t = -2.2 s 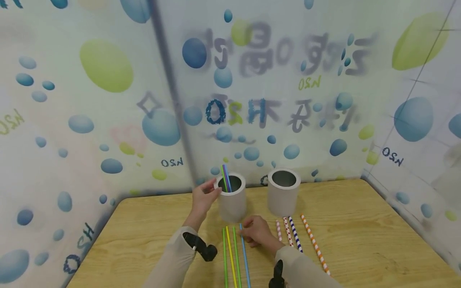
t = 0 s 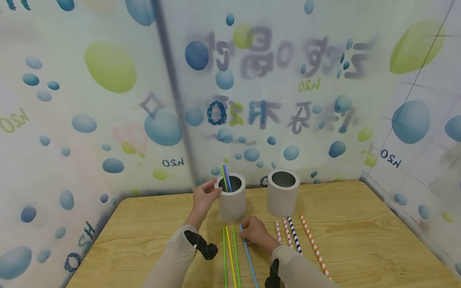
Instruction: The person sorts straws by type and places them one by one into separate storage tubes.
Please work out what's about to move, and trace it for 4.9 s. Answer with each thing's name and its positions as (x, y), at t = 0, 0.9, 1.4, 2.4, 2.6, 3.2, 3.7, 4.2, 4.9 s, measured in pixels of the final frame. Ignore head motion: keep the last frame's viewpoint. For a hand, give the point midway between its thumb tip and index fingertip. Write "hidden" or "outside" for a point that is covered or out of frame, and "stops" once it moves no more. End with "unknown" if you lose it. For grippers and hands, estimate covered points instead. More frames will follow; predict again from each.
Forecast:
light blue plastic straw: (249, 257) (252, 231) (251, 210) (243, 163) (241, 157) (237, 167) (236, 173) (232, 177) (230, 179)
right hand: (239, 233) (247, 202) (246, 182) (242, 137) (240, 132) (234, 146) (232, 162) (228, 170) (226, 174)

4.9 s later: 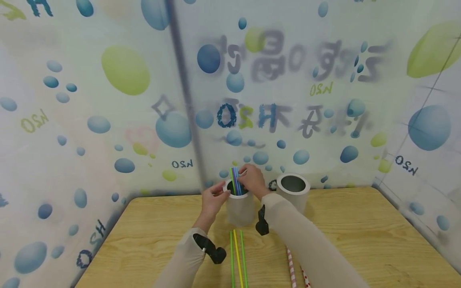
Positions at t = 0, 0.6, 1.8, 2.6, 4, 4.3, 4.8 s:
right hand: (235, 177) (234, 176) (237, 183) (241, 205) (238, 237) stops

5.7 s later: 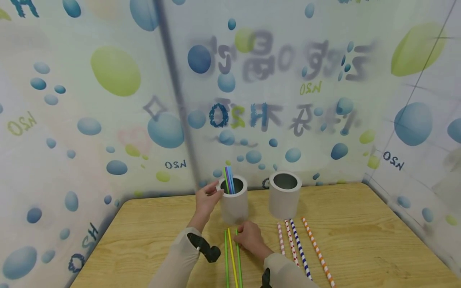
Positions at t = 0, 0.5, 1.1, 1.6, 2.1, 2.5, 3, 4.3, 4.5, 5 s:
green plastic straw: (239, 259) (240, 258) (241, 254) (244, 244) (244, 223) (242, 198) (241, 167) (240, 174) (239, 177) (236, 180)
right hand: (233, 238) (234, 236) (236, 230) (241, 213) (242, 188) (239, 167) (241, 140) (236, 162) (235, 167) (232, 172)

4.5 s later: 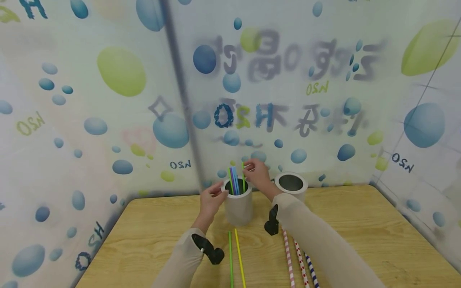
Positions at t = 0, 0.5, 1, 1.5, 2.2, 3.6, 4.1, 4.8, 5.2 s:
right hand: (240, 168) (236, 172) (236, 172) (237, 172) (241, 182) (238, 230) (236, 237) (233, 238) (232, 238)

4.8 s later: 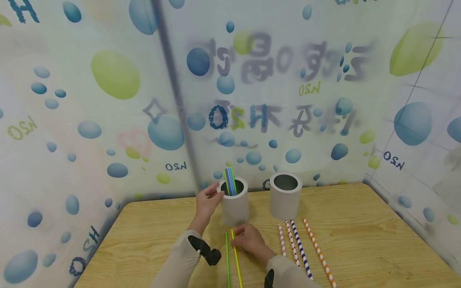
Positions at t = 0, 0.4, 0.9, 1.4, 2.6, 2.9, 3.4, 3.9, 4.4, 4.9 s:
yellow plastic straw: (237, 260) (237, 260) (244, 260) (243, 260) (243, 251) (243, 246) (247, 224) (244, 199) (239, 178) (237, 163)
right hand: (230, 239) (229, 238) (231, 239) (233, 240) (230, 224) (230, 218) (236, 197) (235, 174) (232, 154) (232, 140)

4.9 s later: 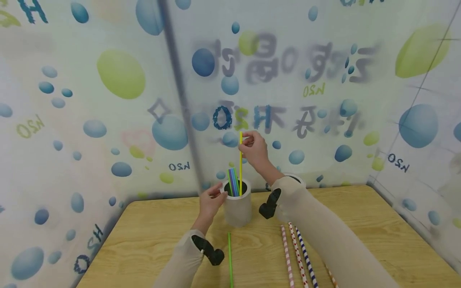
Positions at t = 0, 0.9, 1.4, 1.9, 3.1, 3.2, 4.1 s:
yellow plastic straw: (241, 164) (242, 174) (241, 180) stops
right hand: (236, 141) (236, 163) (236, 172) (236, 174) (236, 176) (237, 177) (237, 205)

